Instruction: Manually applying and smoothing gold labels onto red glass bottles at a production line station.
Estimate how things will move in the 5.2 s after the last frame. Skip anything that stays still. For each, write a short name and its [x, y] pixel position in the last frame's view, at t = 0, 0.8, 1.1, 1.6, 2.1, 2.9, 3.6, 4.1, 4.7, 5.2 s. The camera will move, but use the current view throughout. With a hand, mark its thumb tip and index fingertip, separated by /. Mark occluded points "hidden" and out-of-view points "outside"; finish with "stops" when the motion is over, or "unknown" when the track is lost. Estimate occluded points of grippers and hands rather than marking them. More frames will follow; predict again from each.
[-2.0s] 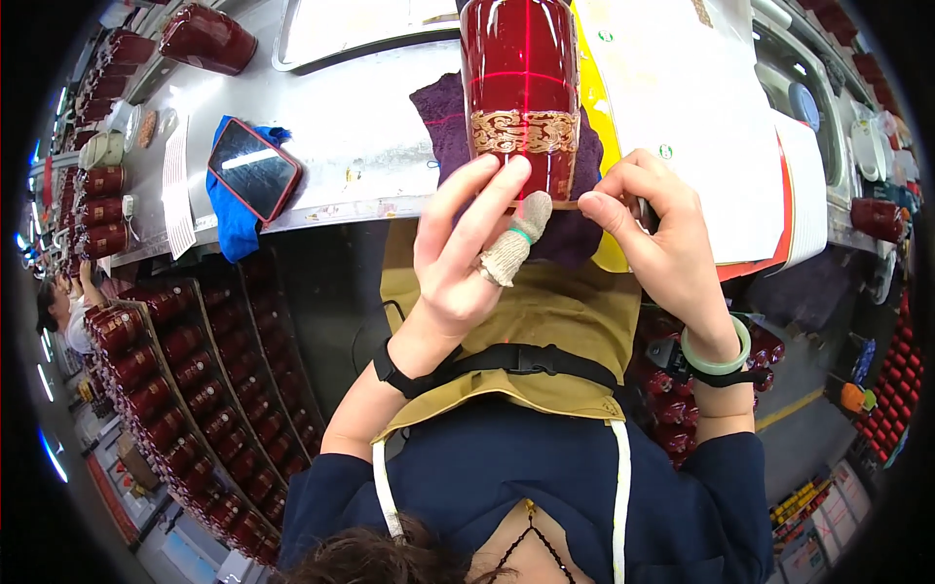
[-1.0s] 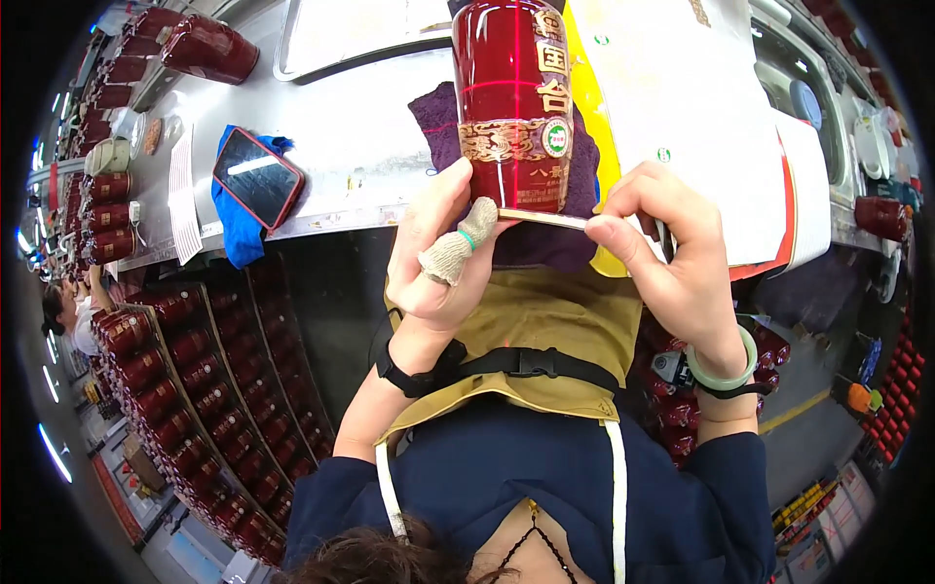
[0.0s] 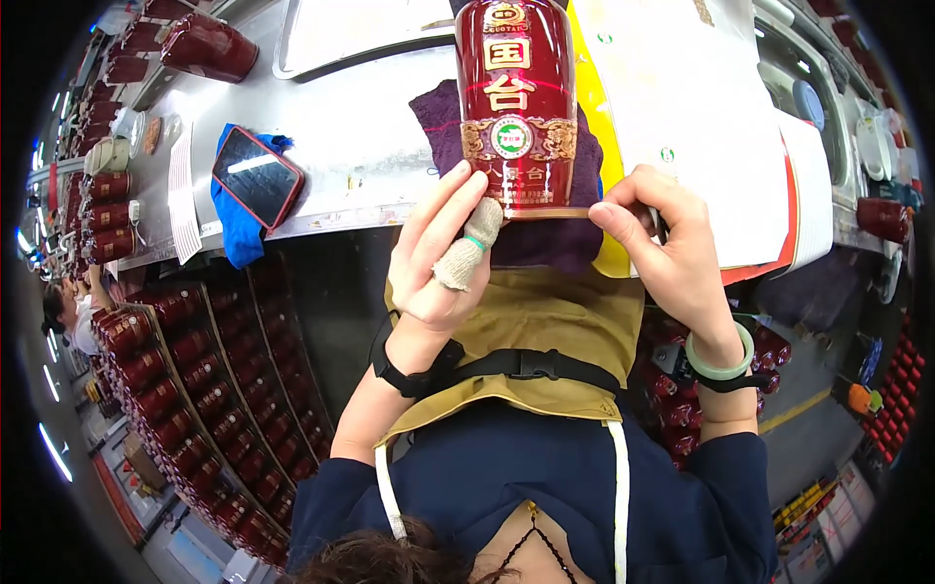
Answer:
dark scraper card: [657, 225] [653, 220] [645, 215] [649, 218] [642, 220] [640, 220] [632, 216] [637, 213] [602, 212] [610, 212]
left hand: [492, 207]/[482, 189] [489, 211]/[492, 197] [497, 206]/[501, 195] [488, 212]/[487, 194] [498, 202]/[488, 187] [500, 202]/[496, 186] [497, 203]/[487, 179] [517, 209]/[520, 194] [493, 206]/[502, 206] [494, 207]/[501, 205]
right hand: [595, 215]/[614, 220] [588, 209]/[606, 212] [588, 205]/[606, 208] [587, 211]/[602, 213] [581, 210]/[596, 213] [577, 210]/[593, 214] [565, 206]/[584, 207] [577, 199]/[593, 204] [545, 192]/[570, 203] [547, 195]/[568, 197]

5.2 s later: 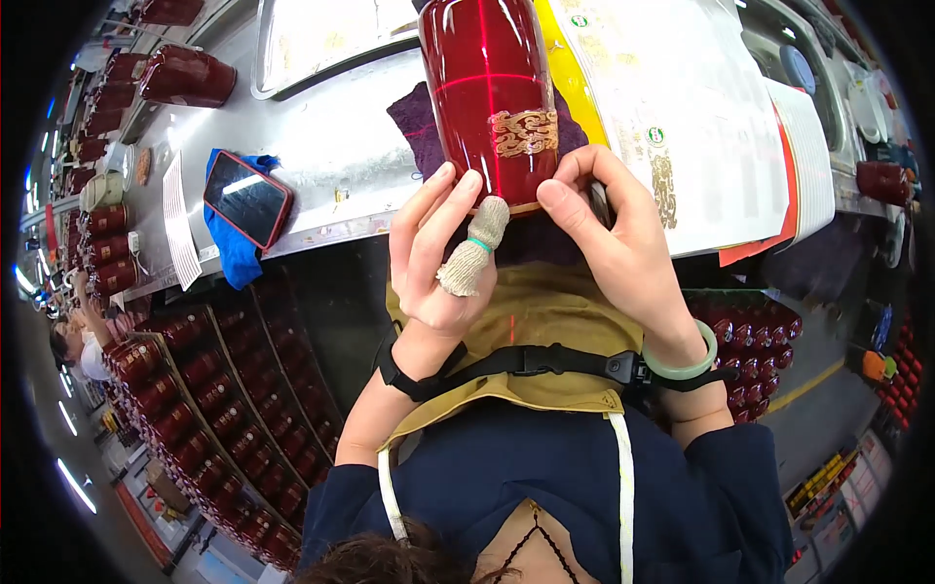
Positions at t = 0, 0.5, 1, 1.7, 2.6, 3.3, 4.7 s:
thin gold strip: [522, 209] [513, 209] [544, 203] hidden [515, 204] [498, 205] [502, 215]
dark scraper card: [599, 201] [594, 198] [576, 217] [549, 245] [561, 236] [571, 237] hidden
left hand: [480, 207]/[486, 205] [480, 206]/[484, 194] [504, 211]/[515, 198] [482, 201]/[473, 145] [491, 192]/[496, 143] [474, 201]/[438, 143] [407, 120]/[389, 67]
right hand: [531, 190]/[555, 190] [530, 197]/[553, 193] [567, 173]/[560, 186] [545, 204]/[543, 187] [562, 196]/[558, 182] [571, 202]/[570, 187] [733, 140]/[722, 113]

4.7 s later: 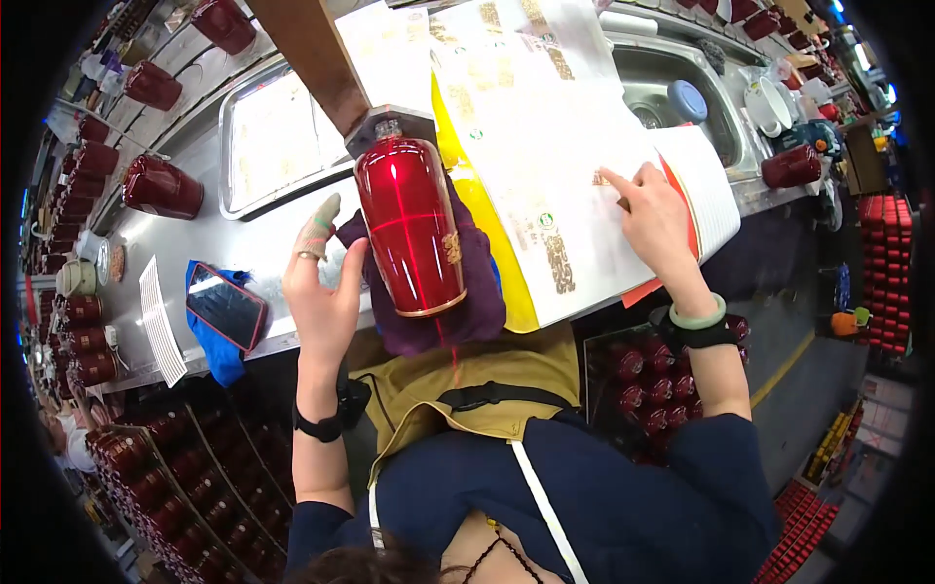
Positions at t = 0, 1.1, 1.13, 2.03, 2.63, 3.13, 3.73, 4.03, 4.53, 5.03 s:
thin gold strip: [432, 308] [440, 307] [440, 307] [436, 312] [434, 311] [433, 311] [433, 311] [427, 311] [414, 312] [413, 313]
dark scraper card: hidden [486, 209] [482, 208] [482, 195] [482, 197] [482, 196] [482, 195] [478, 227] [451, 270] [451, 269]
square gold label: [600, 178] [408, 220] [406, 217] [405, 208] [402, 206] stops
left hand: [352, 243]/[334, 201] [435, 284]/[359, 202] [422, 266]/[357, 196] [396, 204]/[374, 169] [391, 200]/[381, 169] [394, 201]/[377, 167] [390, 201]/[375, 169] [388, 207]/[373, 170] [399, 211]/[377, 172] [398, 209]/[378, 171]
right hand: [622, 196]/[610, 175] [438, 214]/[451, 211] [430, 211]/[444, 209] [424, 195]/[448, 191] [420, 194]/[446, 191] [423, 195]/[447, 191] [424, 194]/[448, 191] [472, 195]/[468, 168] [451, 241]/[445, 223] [445, 246]/[446, 226]

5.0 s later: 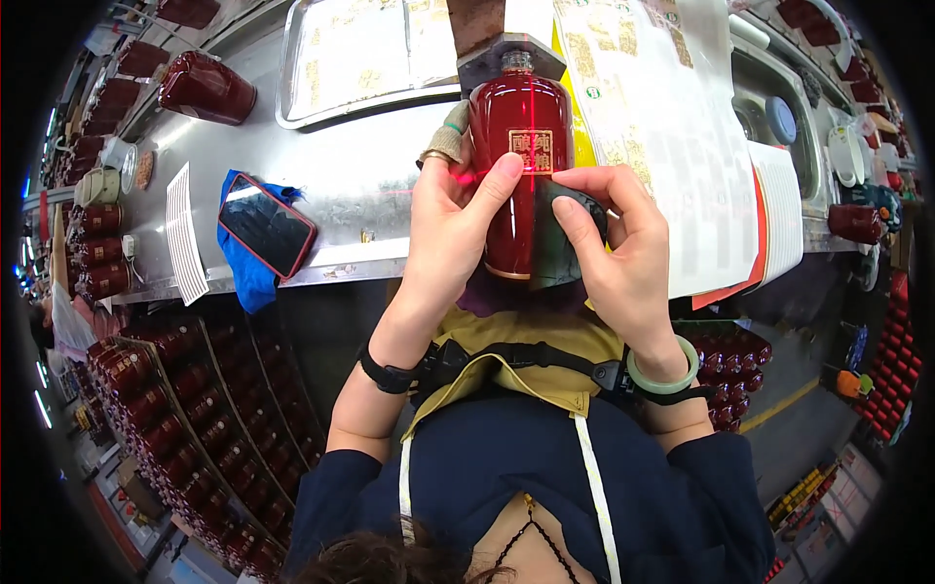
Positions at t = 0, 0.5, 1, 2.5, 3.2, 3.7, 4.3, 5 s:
thin gold strip: [510, 274] [527, 275] [527, 275] [533, 276] [525, 276] stops
dark scraper card: [558, 234] [609, 219] [599, 153] [607, 107] [498, 64] [544, 98] [553, 135] [492, 66]
left hand: [518, 154]/[490, 105] [514, 150]/[482, 96] [518, 150]/[486, 102] [541, 163]/[480, 106] [353, 174]/[391, 126] [397, 132]/[439, 102] [511, 111]/[487, 74] [379, 116]/[439, 94]
right hand: [556, 207]/[561, 185] [591, 140]/[574, 130] [544, 144]/[562, 153] [613, 111]/[612, 77] [532, 82]/[514, 55] [581, 109]/[566, 93] [596, 151]/[576, 137] [535, 76]/[513, 53]

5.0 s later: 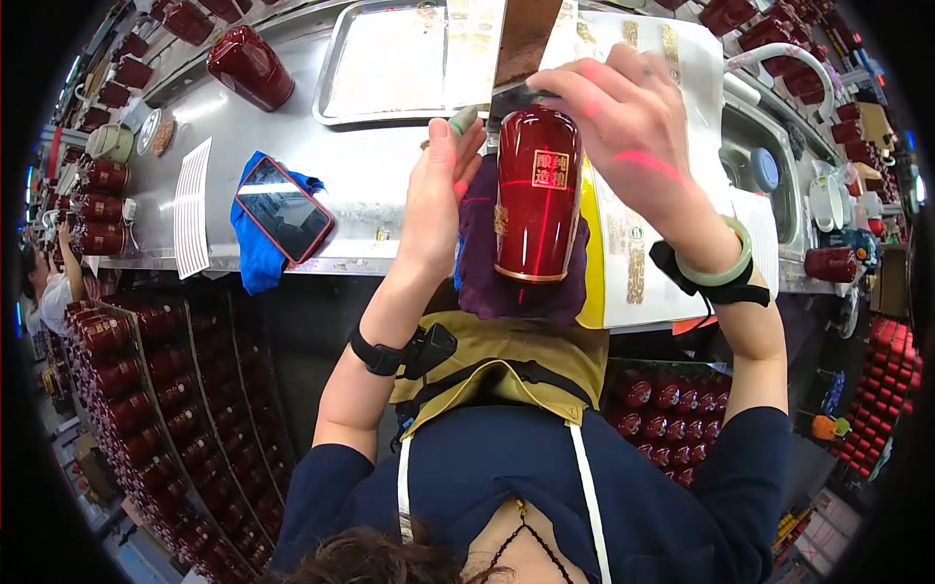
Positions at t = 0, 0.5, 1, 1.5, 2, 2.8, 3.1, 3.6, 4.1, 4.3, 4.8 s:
red glass bottle with gold labels: [536, 190] [540, 190] [620, 258] [731, 402] [606, 457] hidden hidden hidden hidden hidden hidden
dark scraper card: [529, 96] [538, 201] [675, 153] [768, 425] hidden hidden hidden hidden hidden hidden hidden
plain red glass bottle: [250, 69] [250, 69] [250, 69] [250, 69] [250, 69] [250, 69] [250, 69] [249, 68] [374, 136] [417, 178] [409, 158]
left hand: [427, 122]/[470, 116] [446, 133]/[488, 133] [573, 241]/[563, 191] [670, 362]/[732, 258] [702, 334]/[746, 307] [459, 85]/[457, 31] outside [262, 37]/[220, 64] [423, 186]/[365, 100] [464, 214]/[415, 138] outside
right hand: [561, 110]/[548, 88] [567, 207]/[550, 205] [635, 158]/[640, 133] [763, 403]/[762, 390] [614, 467]/[613, 469] [782, 376]/[781, 363] [793, 115]/[786, 91] outside outside outside outside

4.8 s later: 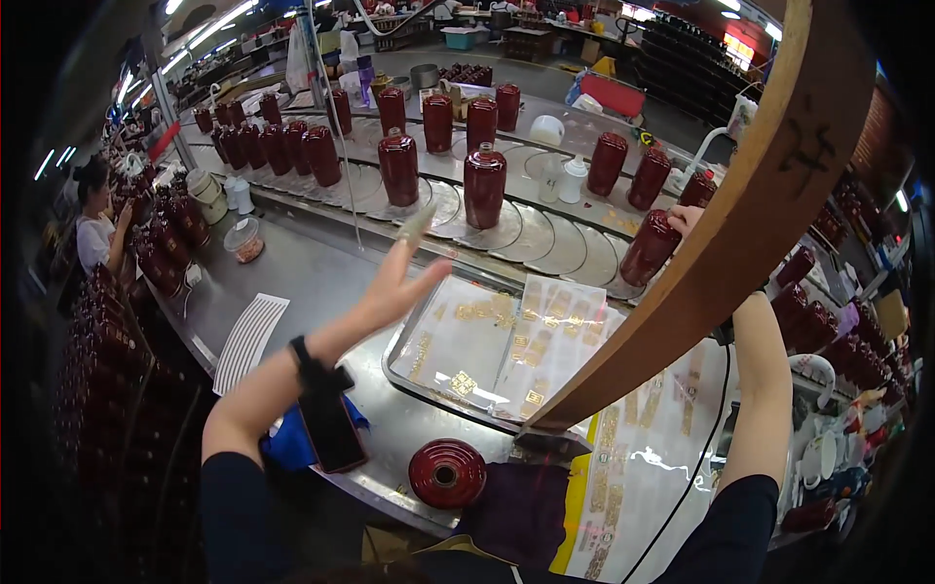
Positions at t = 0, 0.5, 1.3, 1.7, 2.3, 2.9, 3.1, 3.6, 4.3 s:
plain red glass bottle: [447, 473] [447, 473] [447, 473] [447, 473] [451, 465] [524, 537] [534, 527] [533, 509] [534, 520]
plain red glass bottle: [484, 187] [520, 198] [294, 290] [302, 295] stops
pair of plain red glass bottles: [652, 248] [671, 266] [381, 298] [375, 293] [377, 281] stops
left hand: [446, 268]/[426, 210] [539, 196]/[510, 162] [318, 288]/[292, 252] [322, 293]/[292, 255] [470, 506]/[442, 413] [513, 475]/[545, 480] [523, 469]/[555, 478] [478, 420]/[474, 384] [518, 572]/[505, 480]
right hand: [673, 230]/[677, 217] [676, 232]/[684, 233] [378, 282]/[377, 273] [370, 259]/[364, 255] [670, 485]/[659, 474] [483, 579]/[569, 519] [493, 571]/[579, 510] [506, 549]/[571, 501] [628, 481]/[626, 465]

